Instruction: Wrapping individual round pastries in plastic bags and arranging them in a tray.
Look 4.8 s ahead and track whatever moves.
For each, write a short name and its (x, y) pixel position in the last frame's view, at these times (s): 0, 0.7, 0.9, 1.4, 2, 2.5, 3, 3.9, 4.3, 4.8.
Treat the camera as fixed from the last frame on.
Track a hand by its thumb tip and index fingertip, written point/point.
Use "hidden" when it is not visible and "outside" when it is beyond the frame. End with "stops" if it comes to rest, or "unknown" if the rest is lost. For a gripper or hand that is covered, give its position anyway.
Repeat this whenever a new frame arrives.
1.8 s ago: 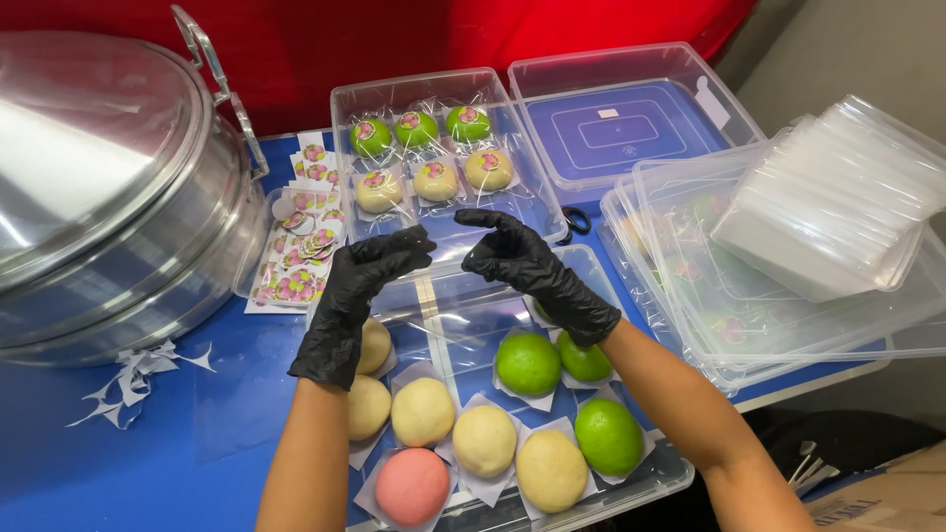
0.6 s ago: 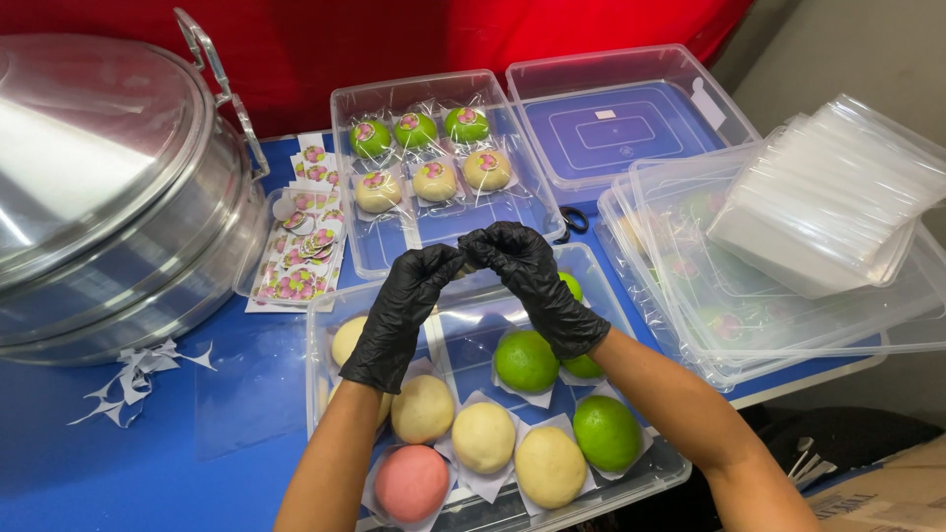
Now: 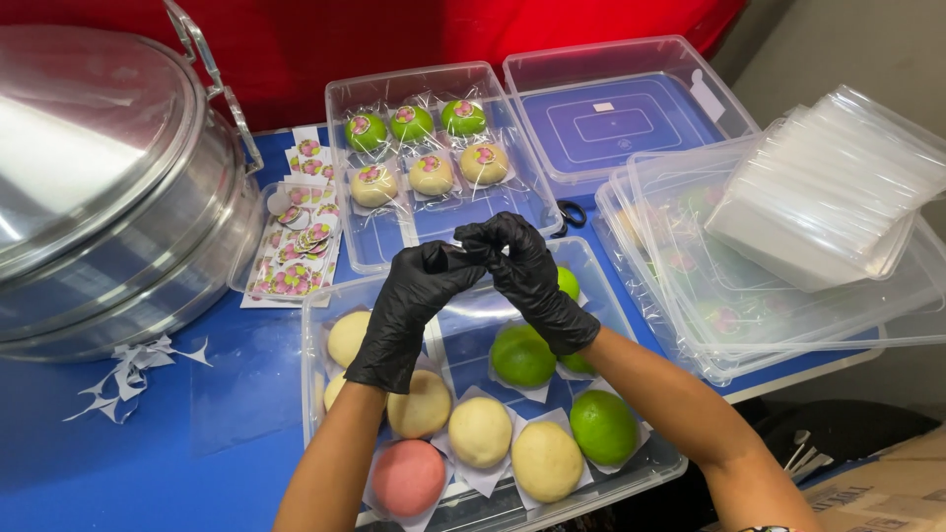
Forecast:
clear plastic bag: (467, 281) (473, 275) (473, 269) (468, 274) (475, 274) (470, 251) (467, 254) (467, 269) (450, 260) (439, 212)
left hand: (480, 265)/(474, 260) (480, 252)/(471, 243) (452, 247)/(450, 236) (474, 272)/(462, 247) (478, 278)/(465, 260) (444, 253)/(432, 232) (458, 272)/(446, 241) (458, 260)/(447, 235) (445, 233)/(458, 227) (395, 212)/(337, 168)
right hand: (462, 242)/(467, 229) (479, 235)/(481, 207) (467, 249)/(474, 216) (474, 234)/(470, 230) (478, 233)/(474, 222) (524, 172)/(496, 172) (481, 224)/(485, 215) (456, 251)/(459, 240) (448, 276)/(454, 247) (505, 187)/(510, 177)

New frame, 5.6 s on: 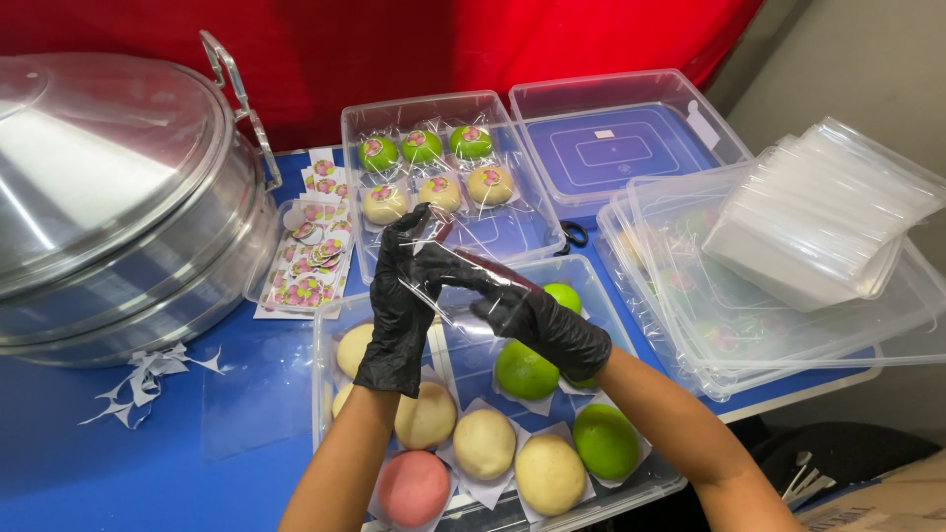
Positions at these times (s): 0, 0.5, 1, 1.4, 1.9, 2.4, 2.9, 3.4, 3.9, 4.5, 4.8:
clear plastic bag: (461, 270) (462, 260) (459, 273) (431, 284) (393, 264) (396, 272) (396, 272) (386, 266) (394, 268) (405, 264) (428, 253)
round green bun: (526, 371) (526, 371) (526, 371) (526, 371) (526, 371) (525, 370) (530, 382) (495, 322) (478, 270) (471, 269) (477, 257)
left hand: (389, 231)/(411, 206) (453, 246)/(443, 207) (394, 237)/(408, 219) (366, 235)/(395, 210) (330, 229)/(376, 210) (345, 228)/(386, 222) (336, 234)/(375, 218) (306, 240)/(353, 221) (305, 245)/(341, 221) (316, 248)/(331, 218) (370, 235)/(372, 210)
right hand: (460, 310)/(449, 248) (450, 296)/(449, 255) (442, 290)/(438, 244) (430, 330)/(430, 315) (516, 367)/(489, 355) (533, 379)/(499, 341) (532, 382)/(506, 350) (490, 318)/(475, 290) (477, 247)/(473, 245) (479, 241)/(474, 251) (473, 247)/(475, 243)

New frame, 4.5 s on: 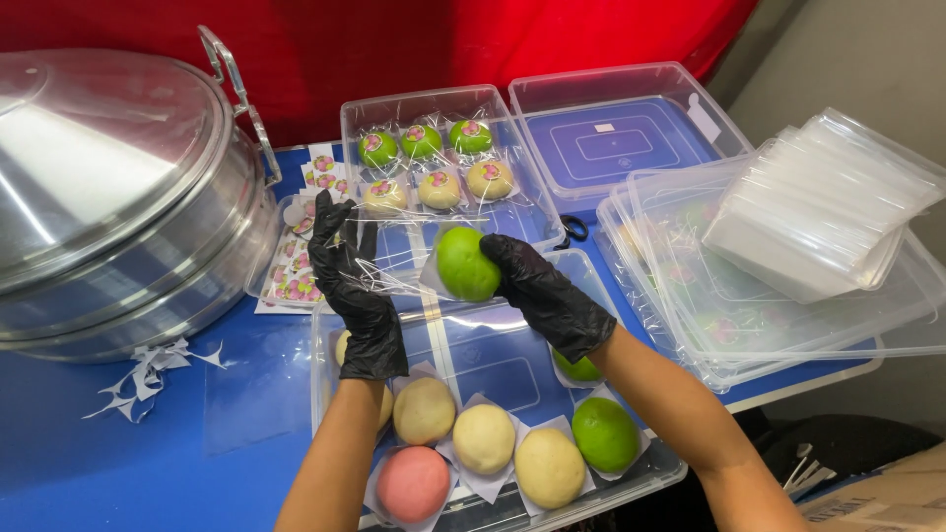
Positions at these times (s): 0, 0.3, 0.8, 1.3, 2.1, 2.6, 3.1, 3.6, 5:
clear plastic bag: (402, 259) (424, 247) (433, 271) (463, 288) (470, 275) (467, 282) (469, 263) stops
round green bun: (467, 263) (474, 251) (470, 269) (470, 289) (462, 275) (458, 291) (461, 265) (457, 264) (452, 265)
left hand: (313, 243)/(327, 213) (366, 229)/(367, 204) (336, 252)/(335, 232) (432, 269)/(439, 258) (446, 275)/(439, 254) (414, 255)/(438, 258) (416, 245)/(430, 240) (416, 251)/(427, 251) (469, 265)/(449, 251)
right hand: (475, 235)/(470, 245) (470, 241)/(471, 237) (469, 263)/(477, 240) (462, 283)/(461, 261) (467, 278)/(470, 240) (466, 292)/(478, 231) (492, 251)/(482, 224) (475, 267)/(469, 226) (486, 256)/(482, 222)

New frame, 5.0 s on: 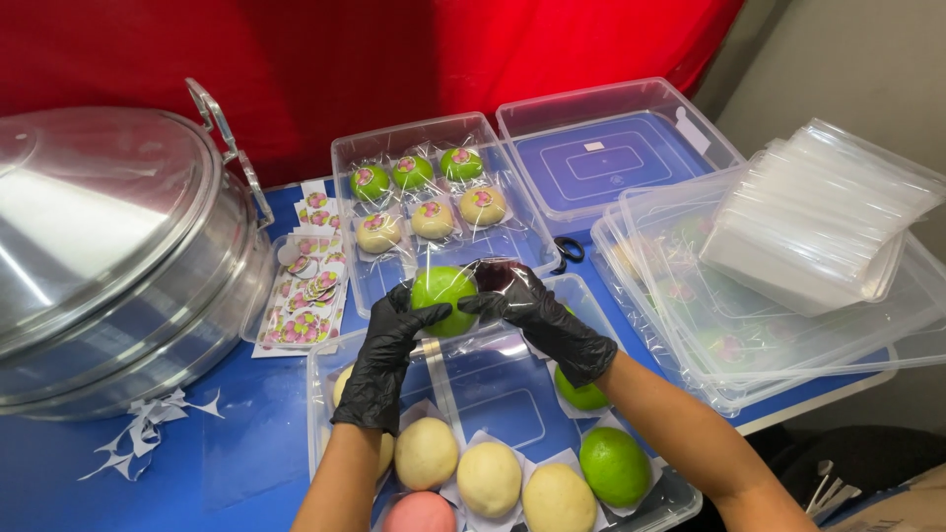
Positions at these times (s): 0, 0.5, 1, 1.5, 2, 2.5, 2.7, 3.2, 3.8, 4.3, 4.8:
clear plastic bag: (461, 299) (438, 286) (434, 288) (422, 280) (430, 286) (432, 288) (424, 287) (390, 265) (440, 272) (438, 299) (434, 290)
round green bun: (445, 300) (410, 293) (413, 291) (393, 279) (408, 290) (409, 289) (394, 284) (385, 265) (440, 270) (438, 299) (430, 291)
left hand: (462, 299)/(441, 284) (423, 284)/(399, 272) (421, 283)/(402, 271) (405, 281)/(391, 266) (420, 285)/(401, 269) (421, 288)/(401, 272) (409, 282)/(384, 265) (390, 272)/(371, 269) (339, 273)/(391, 251) (446, 320)/(430, 263) (439, 314)/(413, 267)
right hand: (477, 291)/(473, 255) (477, 283)/(469, 259) (468, 297)/(462, 278) (488, 268)/(494, 240) (466, 301)/(458, 271) (464, 290)/(466, 280) (486, 269)/(486, 255) (473, 262)/(499, 228) (446, 281)/(453, 255) (448, 307)/(455, 283) (471, 270)/(470, 260)

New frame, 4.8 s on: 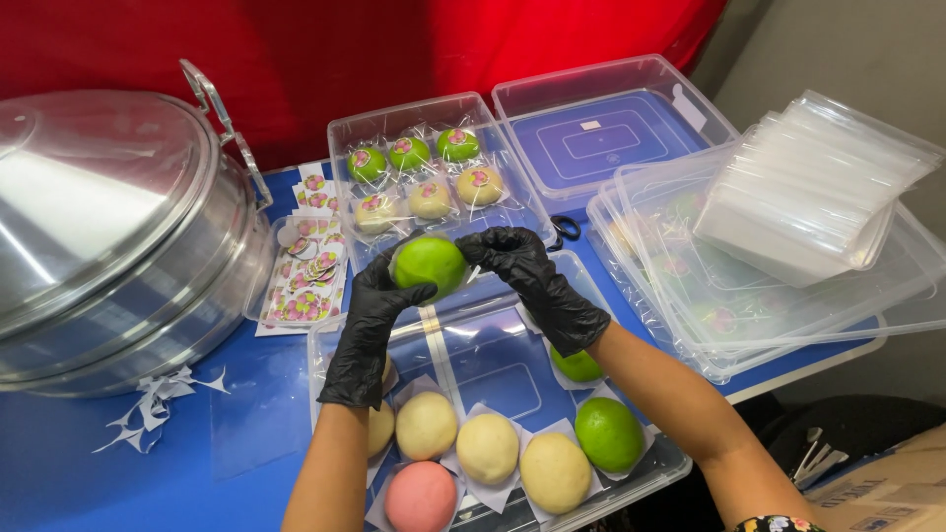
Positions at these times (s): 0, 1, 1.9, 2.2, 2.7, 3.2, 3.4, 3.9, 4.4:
clear plastic bag: (433, 266) (444, 264) (440, 269) (449, 253) (439, 264) (433, 264) (438, 264) (433, 268) (423, 272)
round green bun: (429, 267) (444, 264) (440, 269) (449, 253) (439, 264) (433, 264) (438, 264) (433, 268) (423, 272)
round pink and green sticker: hidden hidden hidden (331, 234) (447, 286) (438, 279) (447, 277) (441, 284) (439, 282)
left hand: (438, 290)/(412, 244) (449, 291)/(426, 251) (328, 254)/(326, 250) (321, 224)/(322, 213) (441, 281)/(430, 268) (429, 272)/(418, 263) (435, 276)/(425, 261) (436, 271)/(420, 255) (429, 270)/(422, 260)
right hand: (470, 246)/(468, 237) (441, 291)/(446, 244) (436, 285)/(445, 247) (451, 266)/(461, 236) (447, 273)/(451, 218) (449, 291)/(444, 213) (441, 283)/(450, 210) (436, 289)/(449, 214) (436, 286)/(444, 255)

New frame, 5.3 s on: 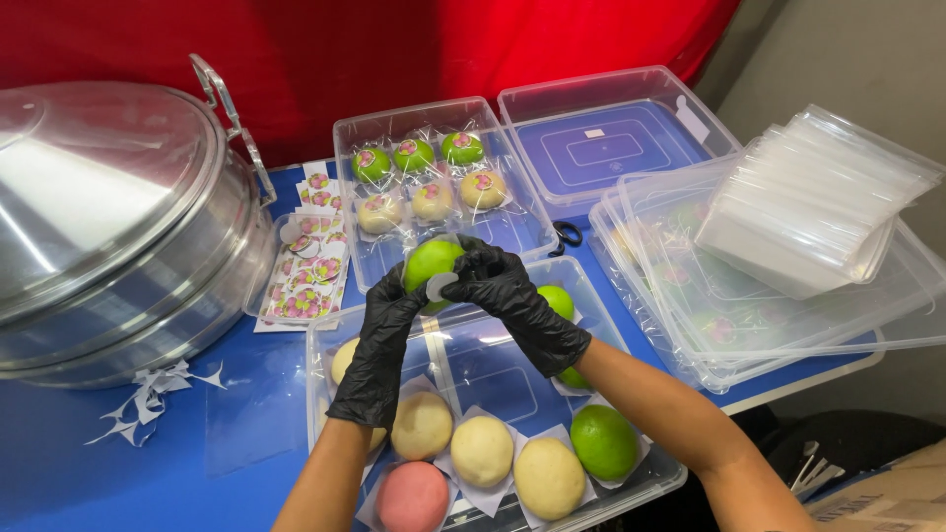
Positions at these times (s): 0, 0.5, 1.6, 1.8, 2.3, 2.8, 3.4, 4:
clear plastic bag: (433, 267) (446, 260) (456, 255) (458, 252) (443, 263) (435, 274) stops
round green bun: (433, 267) (446, 260) (456, 255) (458, 252) (443, 263) (435, 274) stops
round pink and green sticker: (440, 287) (457, 268) (468, 257) (470, 254) (456, 275) (454, 271) (454, 269) (483, 247)
left hand: (436, 285)/(414, 256) (436, 279)/(402, 251) (296, 258)/(287, 247) (350, 238)/(311, 215) (460, 300)/(432, 263) (446, 291)/(428, 273) (433, 294)/(422, 275) (430, 305)/(410, 275)
right hand: (447, 288)/(460, 238) (459, 279)/(471, 253) (461, 256)/(477, 244) (466, 253)/(481, 241) (449, 280)/(463, 258) (460, 276)/(468, 264) (454, 270)/(458, 253) (476, 246)/(479, 204)

